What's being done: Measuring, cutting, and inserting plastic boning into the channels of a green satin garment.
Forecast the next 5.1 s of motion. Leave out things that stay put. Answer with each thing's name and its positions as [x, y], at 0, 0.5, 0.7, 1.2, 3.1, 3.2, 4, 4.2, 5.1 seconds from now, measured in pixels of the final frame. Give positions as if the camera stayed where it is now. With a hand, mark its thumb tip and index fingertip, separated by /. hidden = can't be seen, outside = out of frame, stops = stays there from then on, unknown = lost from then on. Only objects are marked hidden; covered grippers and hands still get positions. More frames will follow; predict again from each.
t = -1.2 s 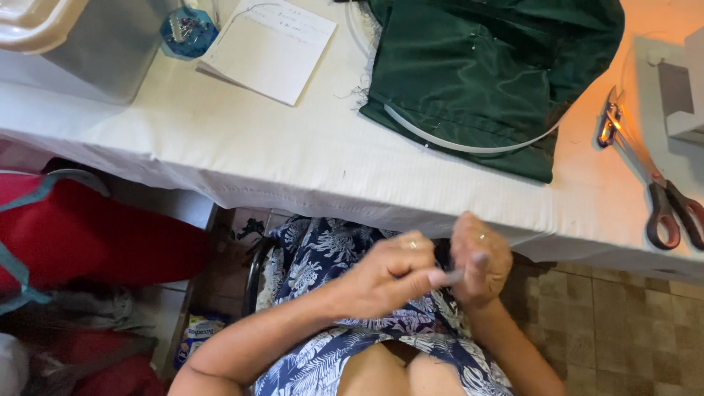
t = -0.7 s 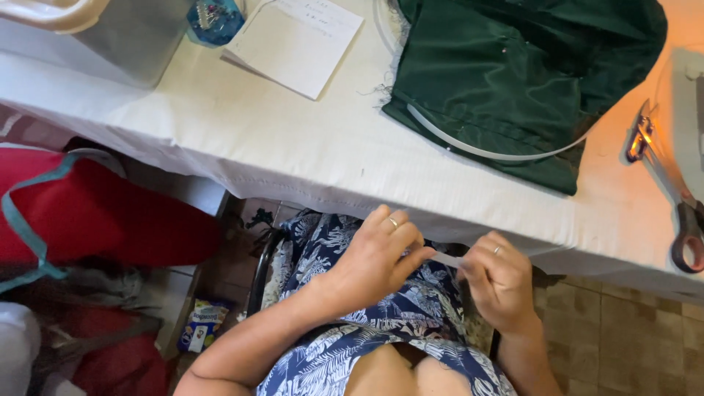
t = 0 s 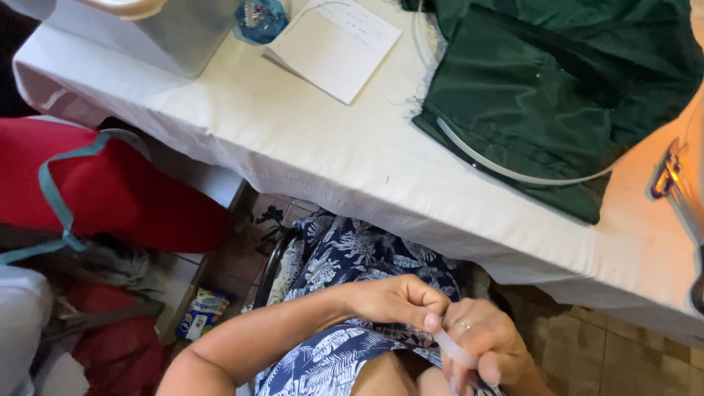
short translucent plastic boning strip: [454, 350] [458, 327] [469, 321] [473, 316] [465, 316] [465, 323] [449, 305] [459, 303] [449, 299]
left hand: [438, 324]/[412, 320] [435, 309]/[389, 293] [443, 303]/[415, 303] [444, 302]/[413, 301] [446, 309]/[425, 312] [452, 317]/[441, 321] [445, 287]/[409, 293] [436, 274]/[405, 286] [419, 299]/[405, 315]
right hand: [493, 368]/[456, 389] [495, 349]/[476, 373] [507, 347]/[489, 368] [502, 336]/[492, 340] [480, 308]/[475, 317] [465, 305]/[476, 319] [476, 307]/[451, 334] [505, 320]/[482, 347] [495, 288]/[493, 325]

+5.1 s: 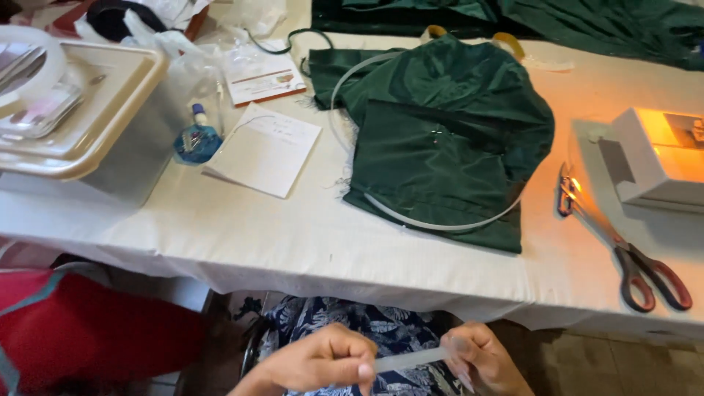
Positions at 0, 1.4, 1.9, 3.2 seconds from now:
short translucent plastic boning strip: [409, 360] [399, 392] [405, 325] [398, 389]
left hand: [372, 370]/[365, 389] outside [387, 315]/[371, 326] [413, 383]/[362, 373]
right hand: [453, 335]/[465, 373] [362, 344]/[363, 372] [426, 314]/[430, 356] [405, 381]/outside

